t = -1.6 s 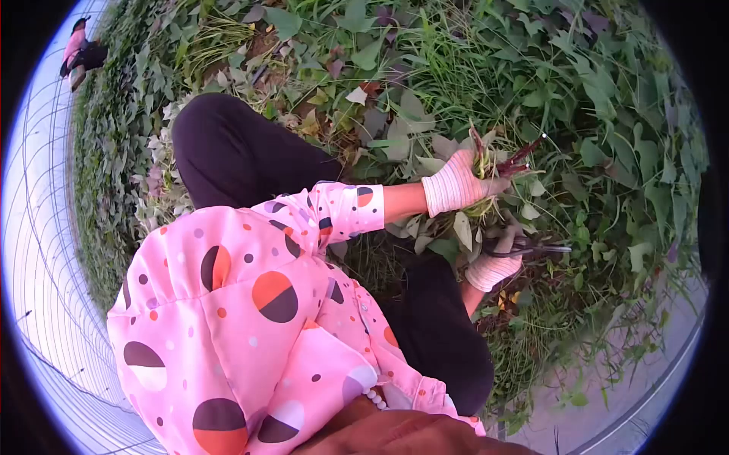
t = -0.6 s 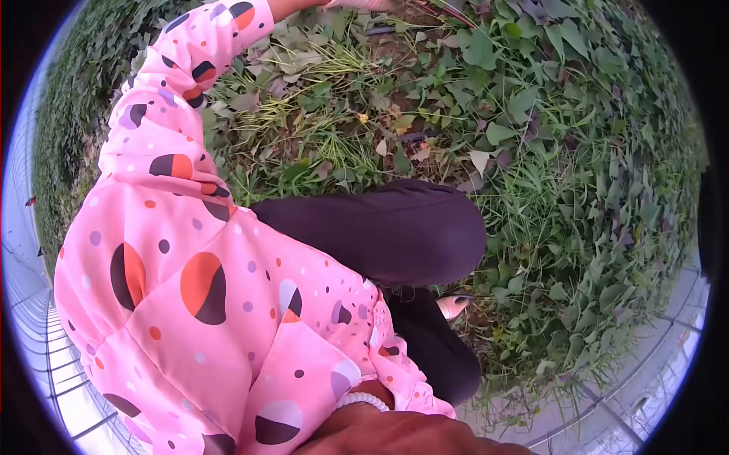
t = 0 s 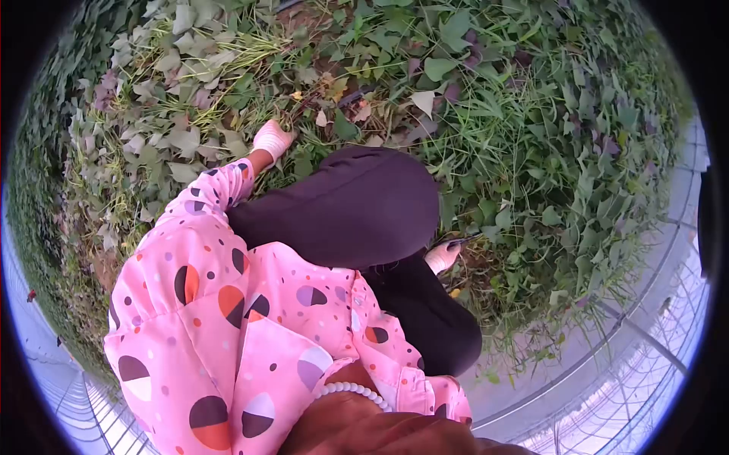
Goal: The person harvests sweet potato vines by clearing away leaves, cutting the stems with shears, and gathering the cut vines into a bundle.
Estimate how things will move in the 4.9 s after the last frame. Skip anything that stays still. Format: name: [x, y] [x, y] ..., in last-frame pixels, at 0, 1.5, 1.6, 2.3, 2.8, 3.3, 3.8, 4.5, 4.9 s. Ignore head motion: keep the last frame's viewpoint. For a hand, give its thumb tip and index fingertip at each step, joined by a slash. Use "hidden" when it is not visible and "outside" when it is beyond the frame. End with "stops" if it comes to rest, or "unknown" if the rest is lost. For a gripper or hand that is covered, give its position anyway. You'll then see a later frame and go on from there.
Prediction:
black metal shears: [456, 243] [516, 245] [512, 242] [555, 218] [556, 277] [529, 245] [528, 236] [540, 226] [533, 220]
bunch of long-stemmed sweet potato vines: hidden hidden hidden hidden hidden [562, 197] [565, 205] [623, 212] [578, 193]
left hand: [297, 132]/[280, 127] [497, 170]/[502, 153] [538, 203]/[542, 197] [534, 185]/[535, 177] [569, 229]/[566, 228] [548, 211]/[548, 202] [551, 218]/[551, 208] [620, 219]/[624, 215] [560, 202]/[561, 201]
right hand: [452, 236]/[455, 241] [515, 239]/[515, 235] [509, 236]/[513, 233] [555, 225]/[556, 223] [560, 269]/[557, 264] [546, 234]/[530, 228] [542, 226]/[532, 221] [557, 232]/[546, 212] [549, 215]/[536, 203]

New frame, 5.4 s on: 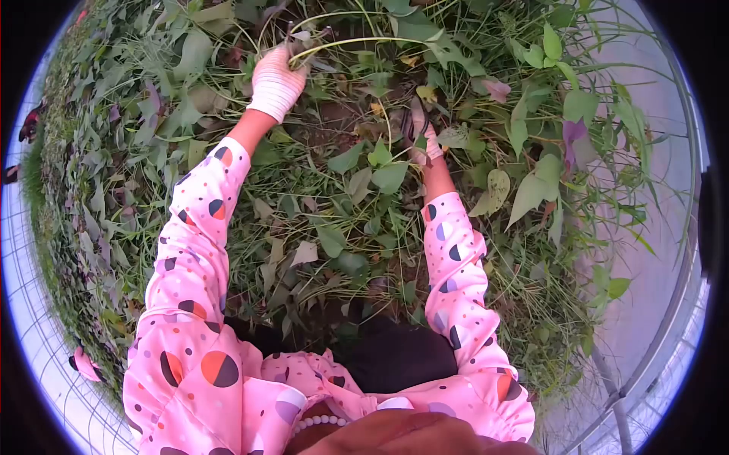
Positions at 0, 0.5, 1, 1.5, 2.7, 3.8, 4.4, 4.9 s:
black metal shears: [410, 123] [406, 118] [405, 111] [401, 110] hidden hidden [334, 163] [320, 101]
bunch of long-stemmed sweet potato vines: [285, 48] [302, 20] [346, 42] [338, 41] hidden [169, 396] stops
left hand: [306, 60]/[302, 51] [331, 23]/[331, 10] [362, 64]/[388, 56] [359, 56]/[362, 53] [150, 410]/[146, 409] [226, 329]/[222, 319] [309, 281]/[309, 246] [256, 233]/[255, 219]
right hand: [408, 110]/[406, 106] [400, 107]/[391, 100] [399, 87]/[376, 91] [399, 91]/[384, 90] [397, 170]/[395, 158] [399, 166]/[401, 157] [323, 172]/[323, 160] [303, 102]/[317, 101]

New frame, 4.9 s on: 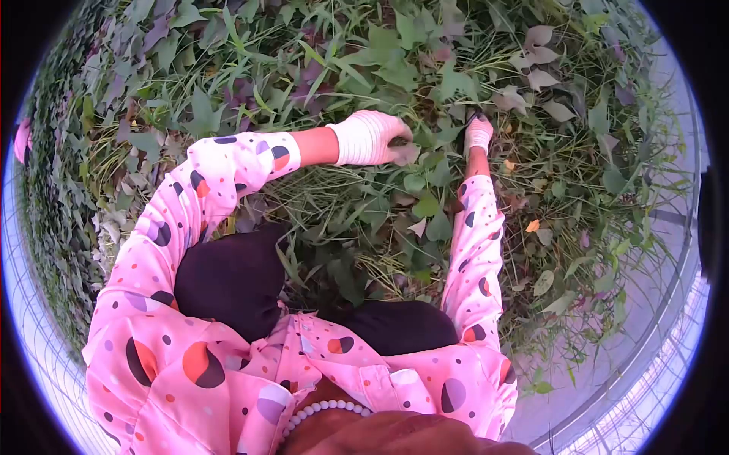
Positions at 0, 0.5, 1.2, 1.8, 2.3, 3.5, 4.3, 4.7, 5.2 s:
black metal shears: [476, 116] [485, 137] [428, 142] [434, 138] [424, 124] [436, 118] [444, 128] [425, 127] [431, 141]
bundle of purple-stemmed sweet potato vines: hidden hidden hidden [406, 51] [417, 45] [434, 70] outside [292, 8] [362, 42]
left hand: [397, 158]/[400, 147] [364, 151]/[374, 123] [431, 84]/[436, 79] [398, 66]/[400, 66] [405, 62]/[404, 60] [413, 78]/[428, 81] outside outside [383, 55]/[386, 48]
right hand: [470, 105]/[471, 112] [477, 121]/[467, 119] [437, 123]/[411, 136] [446, 122]/[419, 130] [433, 113]/[406, 118] [441, 110]/[416, 114] [452, 123]/[429, 128] [435, 116]/[414, 124] [437, 124]/[419, 140]

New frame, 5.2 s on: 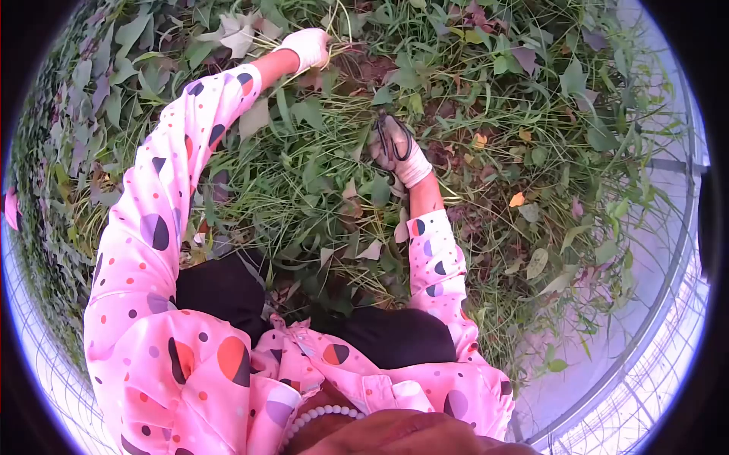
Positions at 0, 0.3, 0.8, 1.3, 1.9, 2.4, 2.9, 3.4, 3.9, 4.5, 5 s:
black metal shears: [388, 134] [416, 159] [477, 241] [494, 214] [499, 208] [525, 189] [431, 199] [486, 233] [493, 227] [491, 224] [528, 200]
bundle of purple-stemmed sweet potato vines: [298, 48] [287, 27] [346, 85] [365, 135] [361, 135] [368, 141] [390, 188] [338, 169] [337, 177] stops
left hand: [323, 56]/[326, 47] [301, 34]/[302, 30] [377, 109]/[379, 101] [399, 166]/[398, 151] [388, 170]/[381, 160] [393, 171]/[378, 166] [416, 212]/[421, 194] [346, 108]/[358, 125] [354, 120]/[360, 136] [353, 127]/[356, 143] [361, 146]/[362, 158]
right hand: [391, 115]/[376, 135] [417, 154]/[402, 170] [475, 234]/[476, 230] [491, 209]/[491, 219] [490, 215]/[489, 217] [528, 206]/[529, 203] [416, 224]/[429, 213] [491, 226]/[496, 238] [495, 222]/[502, 233] [494, 217]/[500, 228] [535, 218]/[535, 212]

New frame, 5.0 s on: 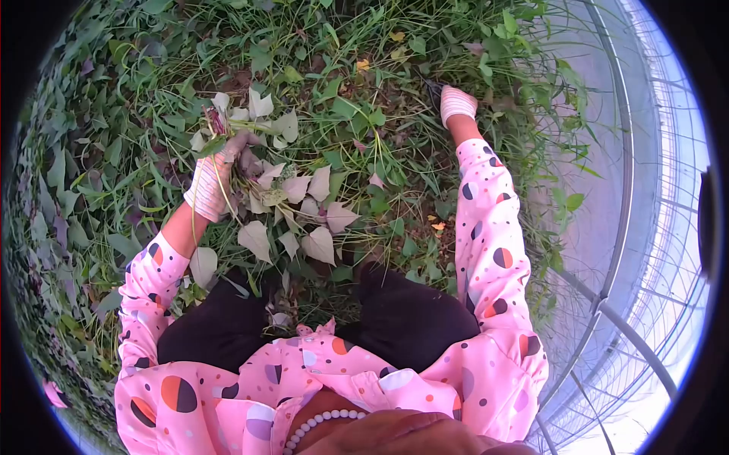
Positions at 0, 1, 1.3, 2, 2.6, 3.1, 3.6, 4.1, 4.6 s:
black metal shears: [435, 92] [280, 150] [297, 156] [219, 107] [202, 215] [165, 177] [205, 128] [206, 126] [169, 43]
bundle of purple-stemmed sweet potato vines: [248, 168] [226, 164] [178, 181] [115, 284] [106, 295] [122, 232] [145, 232] hidden hidden
left hand: [244, 132]/[254, 143] [239, 147]/[249, 131] [153, 153]/[164, 153] [106, 268]/[101, 263] [89, 284]/[92, 281] [125, 203]/[126, 208] [148, 213]/[149, 216] [145, 190]/[148, 193] [142, 183]/[144, 186]
right hand: [451, 101]/[448, 98] [277, 168]/[282, 160] [286, 176]/[288, 175] [215, 123]/[214, 117] [201, 218]/[193, 217] [161, 183]/[163, 179] [207, 122]/[215, 115] [201, 125]/[209, 124] [171, 39]/[180, 36]

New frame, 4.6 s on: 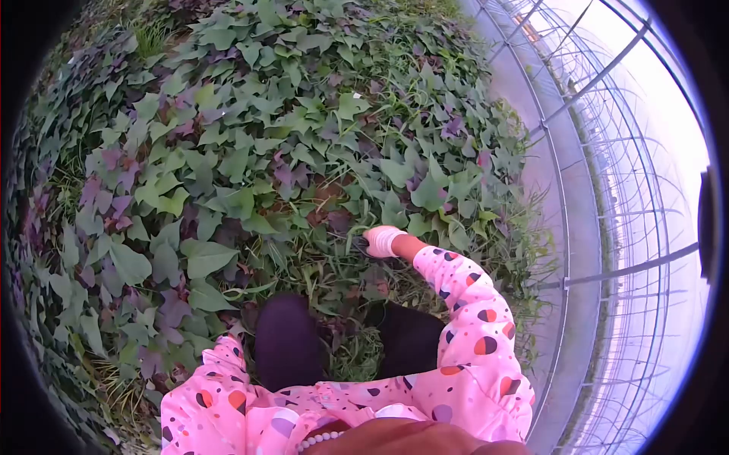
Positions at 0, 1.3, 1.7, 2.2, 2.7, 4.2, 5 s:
black metal shears: [361, 242] [430, 283] [446, 249] [430, 288] [430, 281] [445, 278] [451, 265]
bundle of purple-stemmed sweet potato vines: hidden [394, 267] [378, 232] [390, 247] [393, 248] [389, 260] [421, 262]
left hand: [248, 309]/[246, 309] [408, 274]/[401, 275] [394, 225]/[394, 219] [403, 249]/[400, 243] [405, 251]/[404, 247] [398, 276]/[397, 269] [429, 261]/[433, 261]
right hand: [369, 249]/[371, 243] [430, 278]/[429, 276] [443, 247]/[441, 248] [430, 278]/[424, 278] [426, 267]/[415, 278] [444, 270]/[438, 278] [442, 273]/[448, 266]

